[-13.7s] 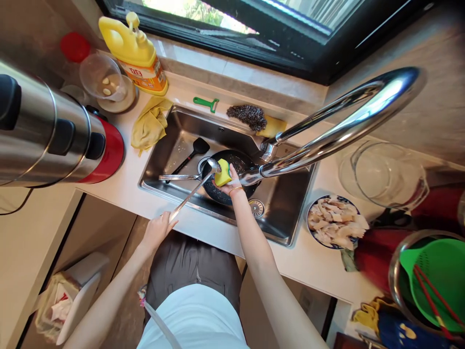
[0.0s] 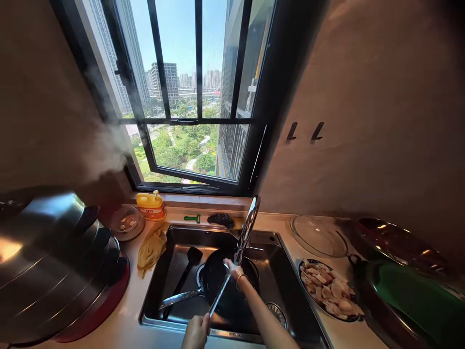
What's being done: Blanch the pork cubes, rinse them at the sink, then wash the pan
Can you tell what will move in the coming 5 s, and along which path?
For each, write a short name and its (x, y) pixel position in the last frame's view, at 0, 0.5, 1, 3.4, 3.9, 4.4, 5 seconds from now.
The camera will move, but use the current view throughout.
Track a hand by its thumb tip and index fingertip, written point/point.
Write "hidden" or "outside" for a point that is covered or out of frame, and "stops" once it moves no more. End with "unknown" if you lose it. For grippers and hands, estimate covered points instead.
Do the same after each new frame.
steel ladle: (220, 292) (214, 289) (213, 284) hidden hidden hidden hidden
left hand: (212, 307)/(209, 334) (206, 307)/(202, 332) (205, 300)/(205, 321) (233, 274)/(235, 268) unknown

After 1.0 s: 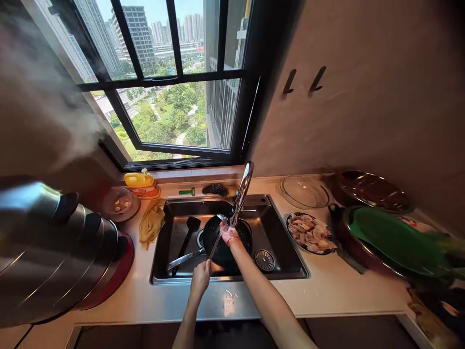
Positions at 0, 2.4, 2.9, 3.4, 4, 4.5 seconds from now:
left hand: (209, 257)/(211, 273) (233, 233)/(234, 229) unknown

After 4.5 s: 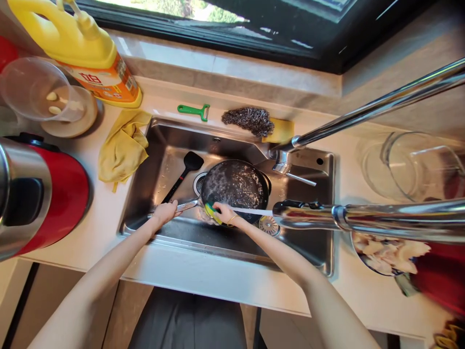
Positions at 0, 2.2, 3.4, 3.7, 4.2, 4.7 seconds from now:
yellow and green sponge: (213, 212) (225, 217) (233, 216) (207, 187) (211, 211) (252, 187)
right hand: (216, 212)/(214, 209) (227, 218)/(226, 216) (234, 216)/(234, 217) (207, 183)/(208, 180) (213, 213)/(211, 208) (250, 187)/(250, 181)

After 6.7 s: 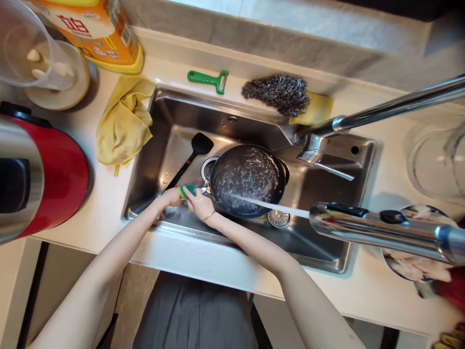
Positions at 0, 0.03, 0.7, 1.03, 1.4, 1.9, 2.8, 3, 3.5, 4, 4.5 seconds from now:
black frying pan with steel handle: (246, 181) (247, 182) (248, 183) (249, 185) (267, 197) (265, 231) (278, 269) (294, 286) (303, 283) (282, 274) (272, 281)
yellow and green sponge: (187, 192) (189, 194) (240, 158) (217, 195) (248, 210) (281, 210) (286, 212) (322, 218) (267, 207) (219, 257) (277, 229)
left hand: (184, 203)/(187, 198) (183, 204)/(186, 198) (202, 201)/(191, 202) (198, 209)/(184, 208) (210, 228)/(194, 223) (217, 295)/(197, 288) unknown
right hand: (189, 200)/(185, 188) (190, 201)/(185, 189) (240, 160)/(248, 154) (219, 200)/(215, 189) (247, 212)/(242, 201) (281, 209)/(279, 196) (286, 214)/(287, 196) (320, 225)/(318, 200) (269, 214)/(268, 199) (226, 264)/(213, 254) (280, 246)/(274, 230)

